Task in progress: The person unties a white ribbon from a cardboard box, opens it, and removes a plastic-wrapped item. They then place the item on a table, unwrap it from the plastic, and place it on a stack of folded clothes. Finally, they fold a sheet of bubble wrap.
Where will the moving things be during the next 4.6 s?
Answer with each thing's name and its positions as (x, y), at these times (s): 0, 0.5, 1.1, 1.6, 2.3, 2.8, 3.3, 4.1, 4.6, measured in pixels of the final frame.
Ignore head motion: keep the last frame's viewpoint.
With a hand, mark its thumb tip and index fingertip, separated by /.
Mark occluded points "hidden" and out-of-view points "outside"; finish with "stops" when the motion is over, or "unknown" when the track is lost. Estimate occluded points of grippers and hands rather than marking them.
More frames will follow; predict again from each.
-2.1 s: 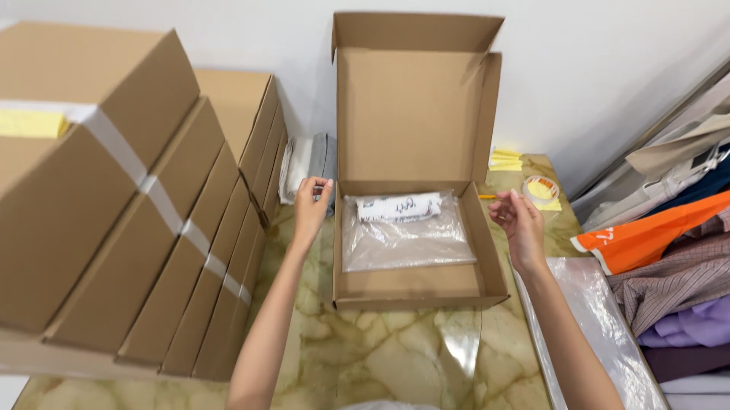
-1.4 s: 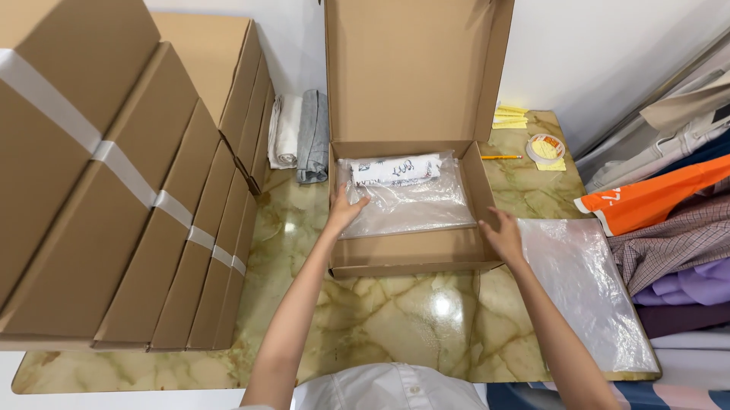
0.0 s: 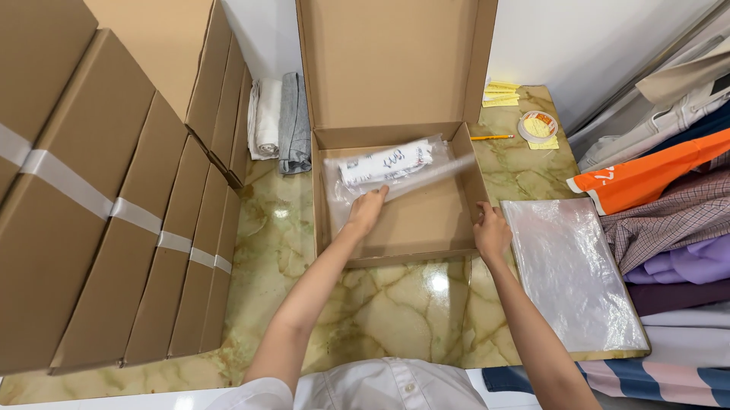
clear plastic zip bag: (388, 177) (362, 186) (257, 239) (288, 239) (261, 243) (275, 240) (275, 239) (258, 243) (258, 243)
rolled white patterned cloth: (386, 163) (343, 219) (253, 257) (260, 252) (269, 247) (276, 211) (287, 231) (284, 227) (282, 225)
left hand: (380, 202)/(388, 194) (334, 152)/(339, 142) (218, 223)/(221, 218) (280, 225)/(273, 200) (241, 231)/(245, 213) (277, 216)/(271, 216) (289, 237)/(278, 232) (309, 107)/(297, 113) (305, 134)/(301, 126)

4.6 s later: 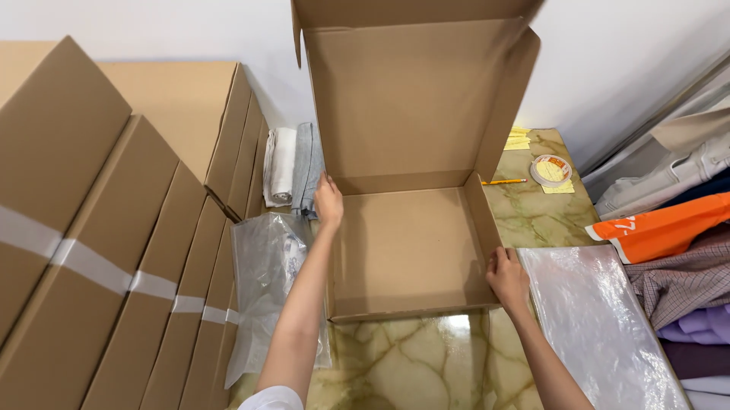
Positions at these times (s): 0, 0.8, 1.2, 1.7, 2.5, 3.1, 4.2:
brown cardboard mailer box: (411, 230) (432, 259) (430, 266) (426, 271) (419, 267) (421, 268) (420, 253)
left hand: (328, 182)/(324, 173) (335, 245)/(341, 223) (344, 280)/(333, 265) (330, 291)/(320, 289) (336, 292)/(329, 302) (338, 296)/(340, 312) (333, 299)/(334, 307)
right hand: (492, 262)/(494, 259) (544, 230)/(521, 220) (526, 280)/(526, 260) (521, 288)/(515, 287) (507, 293)/(503, 310) (505, 298)/(523, 313) (434, 296)/(451, 267)

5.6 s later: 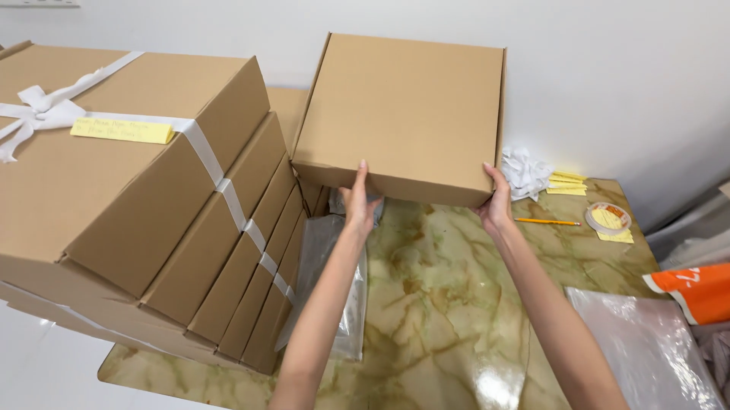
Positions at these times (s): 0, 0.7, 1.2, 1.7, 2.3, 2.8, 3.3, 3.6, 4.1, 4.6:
brown cardboard mailer box: (404, 116) (345, 100) (302, 104) (279, 89) (273, 82) (280, 116) stops
clear plastic zip bag: (336, 290) (336, 290) (336, 290) (336, 290) (336, 290) (336, 290) (336, 290) (336, 290) (320, 308) (323, 311)
rolled white patterned cloth: (336, 282) (336, 282) (336, 282) (336, 282) (336, 282) (336, 282) (336, 282) (336, 282) (334, 299) (336, 295)
left hand: (366, 158)/(343, 184) (373, 152)/(331, 173) (322, 163)/(355, 159) (281, 161)/(294, 149) (276, 160)/(287, 145) (296, 161)/(311, 149) (320, 206)/(333, 195) (311, 266)/(317, 259) (338, 299)/(310, 296) (345, 322)/(323, 304)
right hand: (489, 158)/(487, 169) (409, 126)/(419, 142) (412, 140)/(395, 143) (419, 170)/(406, 165) (430, 175)/(418, 166) (443, 171)/(437, 160) (503, 221)/(498, 209) (519, 275)/(513, 263) (486, 291)/(478, 282) (436, 296)/(428, 289)

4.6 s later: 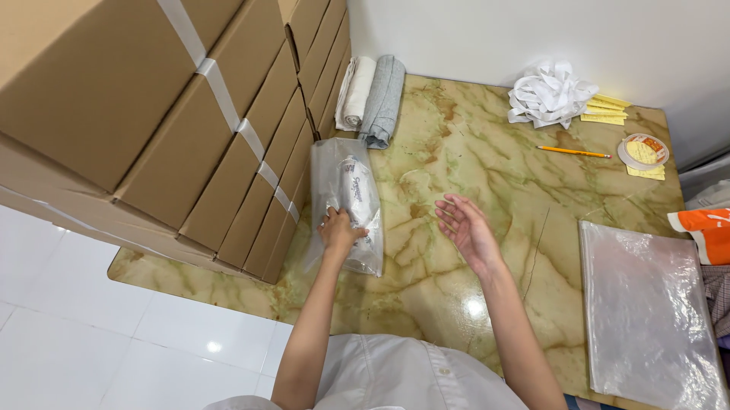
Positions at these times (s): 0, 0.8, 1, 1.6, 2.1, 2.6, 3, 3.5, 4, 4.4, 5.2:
clear plastic zip bag: (346, 207) (429, 202) (426, 196) (432, 197) (458, 221) (450, 230) (463, 231) (482, 231) (485, 225) stops
rolled white patterned cloth: (358, 199) (443, 206) (447, 199) (457, 190) (501, 219) (530, 231) stops
left hand: (365, 233)/(344, 217) (434, 230)/(433, 214) (430, 223)/(420, 203) (456, 216)/(430, 198) (420, 196)/(415, 194) (382, 206)/(371, 204) (400, 204)/(397, 202) (428, 195)/(430, 195) (416, 222)/(413, 208) (410, 214)/(402, 220) (421, 234)/(425, 234)
right hand: (457, 200)/(449, 195) (463, 207)/(466, 204) (450, 215)/(461, 208) (436, 229)/(451, 206) (495, 223)/(511, 226) (529, 236)/(541, 234) (489, 217)/(492, 206) (425, 208)/(430, 212) (455, 185)/(455, 187) (409, 204)/(410, 218) (430, 226)/(431, 238)

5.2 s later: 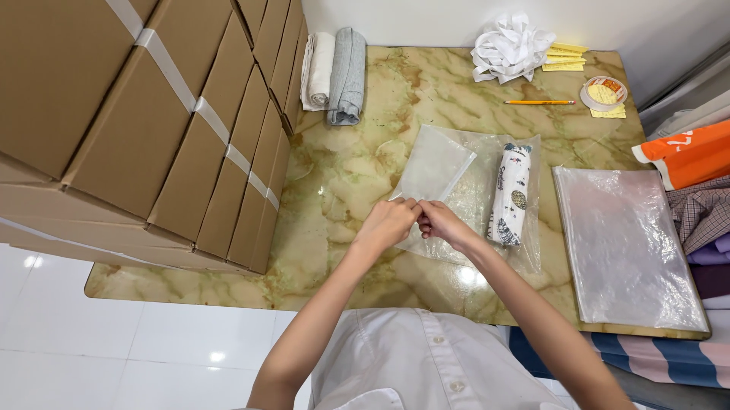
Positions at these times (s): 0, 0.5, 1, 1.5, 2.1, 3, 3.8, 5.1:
clear plastic zip bag: (468, 196) (468, 200) (470, 205) (461, 203) (454, 208) (457, 210) (452, 213) (408, 216)
rolled white patterned cloth: (510, 194) (510, 194) (510, 194) (510, 194) (510, 194) (510, 194) (510, 194) (471, 213)
left hand: (406, 216)/(411, 216) (417, 227)/(416, 227) (401, 220)/(394, 230) (393, 193)/(384, 204) (381, 183)/(379, 195) (390, 191)/(385, 202) (353, 201)/(352, 207) (436, 187)/(461, 202)
right hand: (414, 207)/(417, 218) (429, 185)/(426, 198) (505, 117)/(496, 127) (394, 192)/(396, 195) (383, 198)/(389, 215) (396, 201)/(387, 208) (456, 181)/(458, 185) (492, 219)/(488, 224)

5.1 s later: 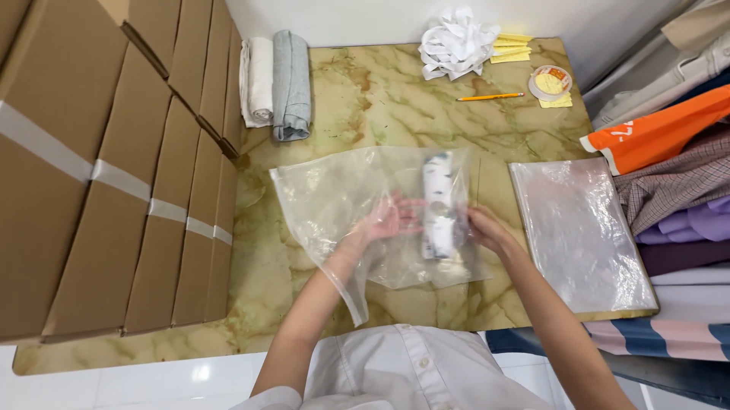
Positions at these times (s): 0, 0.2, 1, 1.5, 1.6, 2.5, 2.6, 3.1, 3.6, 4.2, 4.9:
clear plastic zip bag: (376, 219) (372, 219) (376, 211) (419, 192) (416, 194) (407, 218) stops
rolled white patterned cloth: (439, 207) (425, 206) (386, 192) (309, 195) (294, 201) (335, 180) (362, 183) (405, 183) stops
left hand: (400, 187)/(427, 199) (409, 204)/(410, 213) (390, 194)/(397, 192) (312, 186)/(313, 193) (301, 202)/(301, 203) (359, 184)/(344, 174) (381, 189)/(371, 178) (405, 203)/(390, 183) (411, 208)/(390, 188) (398, 201)/(394, 205) (391, 201)/(389, 208)
right hand: (460, 211)/(456, 215) (440, 209)/(436, 210) (468, 183)/(467, 184) (527, 171)/(525, 171) (520, 171)/(519, 172) (417, 164)/(412, 158) (395, 169)/(391, 167) (385, 176)/(398, 174) (390, 177)/(413, 179) (402, 170)/(414, 172) (400, 171)/(413, 169)

